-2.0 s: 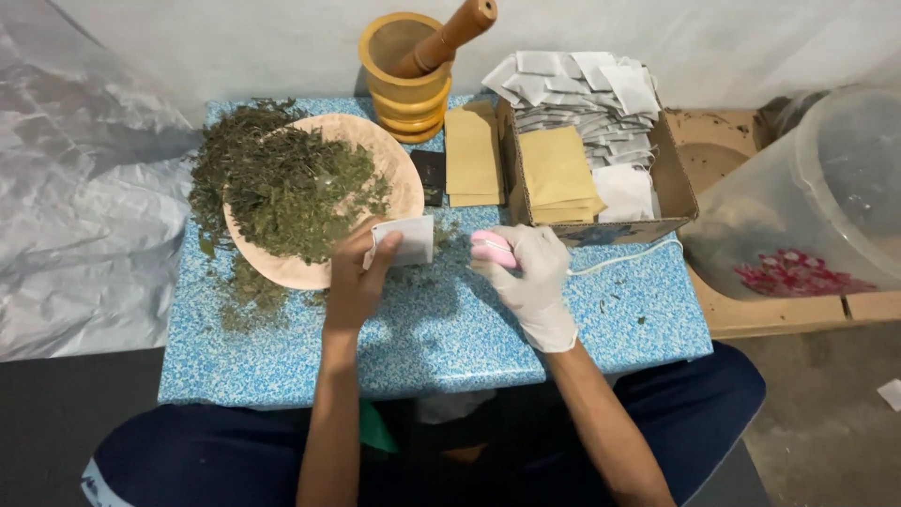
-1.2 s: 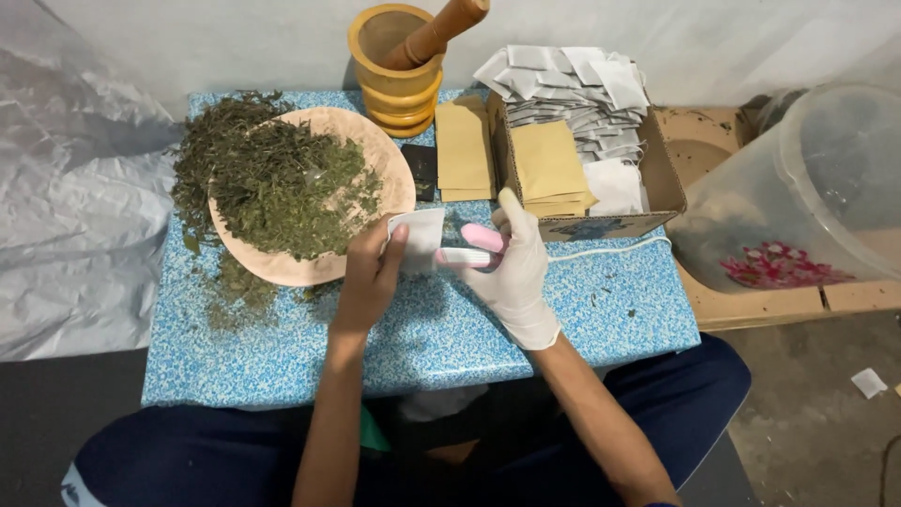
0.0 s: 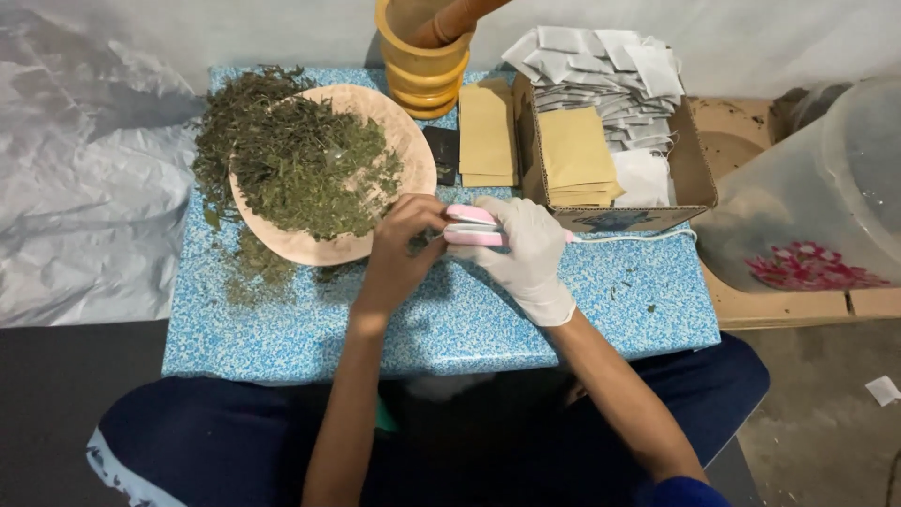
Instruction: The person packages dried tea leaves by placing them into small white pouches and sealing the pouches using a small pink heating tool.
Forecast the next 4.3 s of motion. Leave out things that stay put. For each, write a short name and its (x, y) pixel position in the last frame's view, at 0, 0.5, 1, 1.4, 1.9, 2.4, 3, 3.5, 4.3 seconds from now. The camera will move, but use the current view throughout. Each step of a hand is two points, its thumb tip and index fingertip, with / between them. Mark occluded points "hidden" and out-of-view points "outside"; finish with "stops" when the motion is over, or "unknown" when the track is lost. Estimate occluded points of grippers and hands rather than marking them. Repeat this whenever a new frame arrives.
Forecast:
small white tea pouch: (459, 228) (447, 236) (446, 239) (448, 237) (450, 234) (449, 234) (450, 233) (449, 238) (387, 201)
pink heat sealer: (479, 228) (479, 233) (478, 231) (481, 229) (484, 231) (485, 232) (492, 229) (494, 229) (511, 220)
left hand: (460, 233)/(454, 231) (462, 237)/(460, 229) (455, 244)/(471, 229) (459, 236)/(473, 231) (460, 231)/(473, 228) (457, 229)/(466, 231) (453, 226)/(466, 225) (444, 223)/(461, 225) (375, 199)/(392, 200)
right hand: (438, 252)/(470, 205) (448, 256)/(474, 211) (450, 257)/(474, 214) (455, 252)/(480, 211) (457, 246)/(485, 217) (457, 247)/(488, 224) (464, 242)/(496, 220) (464, 244)/(496, 221) (483, 226)/(506, 214)

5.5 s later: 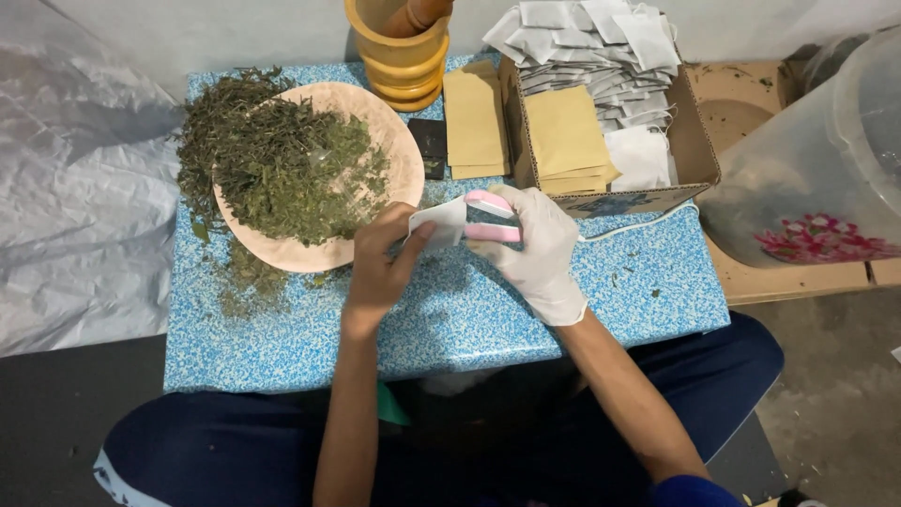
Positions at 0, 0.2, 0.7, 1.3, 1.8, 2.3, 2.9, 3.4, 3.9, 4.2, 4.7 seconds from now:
small white tea pouch: (439, 223) (431, 220) (458, 230) hidden hidden (444, 234) (441, 236) (354, 189) (427, 220) (467, 242) (483, 246)
pink heat sealer: (493, 220) (491, 219) (477, 230) (471, 233) (474, 231) (477, 232) (487, 234) (494, 243) (472, 268) (504, 262) (466, 257)
left hand: (431, 219)/(441, 234) (423, 217)/(434, 225) (454, 235)/(462, 227) (456, 235)/(468, 227) (456, 233)/(468, 231) (454, 234)/(462, 235) (447, 228)/(457, 235) (349, 196)/(360, 201) (433, 219)/(422, 191) (472, 240)/(464, 213) (480, 215)/(473, 195)
right hand: (448, 243)/(489, 201) (449, 244)/(488, 197) (437, 257)/(467, 206) (447, 256)/(470, 216) (449, 248)/(474, 219) (455, 246)/(477, 222) (460, 253)/(488, 228) (464, 252)/(486, 232) (449, 302)/(459, 226) (472, 297)/(500, 218) (488, 279)/(512, 202)

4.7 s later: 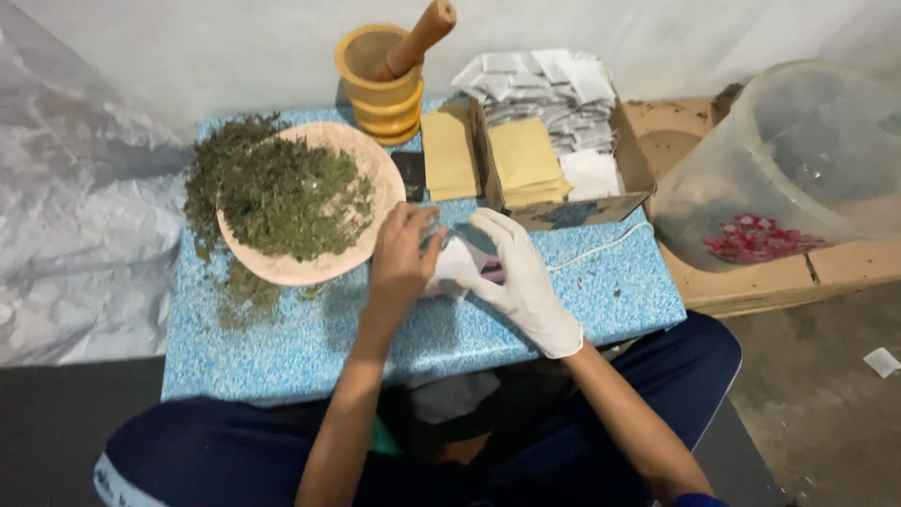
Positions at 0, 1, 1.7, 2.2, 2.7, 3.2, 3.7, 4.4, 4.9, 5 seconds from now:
tan paper envelope: (448, 149) (448, 149) (448, 149) (436, 133) (456, 152) (432, 161) (412, 170) stops
left hand: (447, 233)/(440, 216) (419, 159)/(417, 135) (432, 179)/(435, 159) (431, 174)/(435, 157) (421, 182)/(431, 163) (409, 159)/(407, 153) (371, 154)/(377, 148) (366, 157)/(368, 146) (356, 157)/(365, 143) (356, 157)/(365, 143)
right hand: (453, 286)/(472, 218) (406, 188)/(433, 157) (412, 191)/(433, 151) (413, 189)/(427, 146) (408, 207)/(421, 158) (432, 185)/(451, 134) (463, 177)/(465, 135) (464, 177)/(473, 137) (458, 181)/(454, 160) (457, 183)/(447, 174)

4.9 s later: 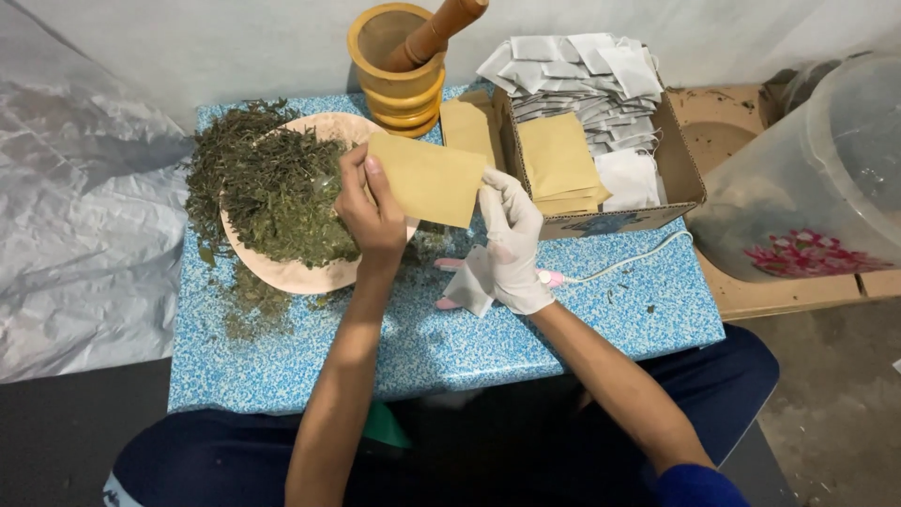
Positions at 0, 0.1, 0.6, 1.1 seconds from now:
left hand: (369, 162)/(378, 145) (368, 161)/(378, 145) (400, 166)/(376, 142) (477, 207)/(458, 205)
right hand: (482, 190)/(478, 166) (481, 191)/(470, 181) (485, 186)/(478, 191) (469, 188)/(465, 195)

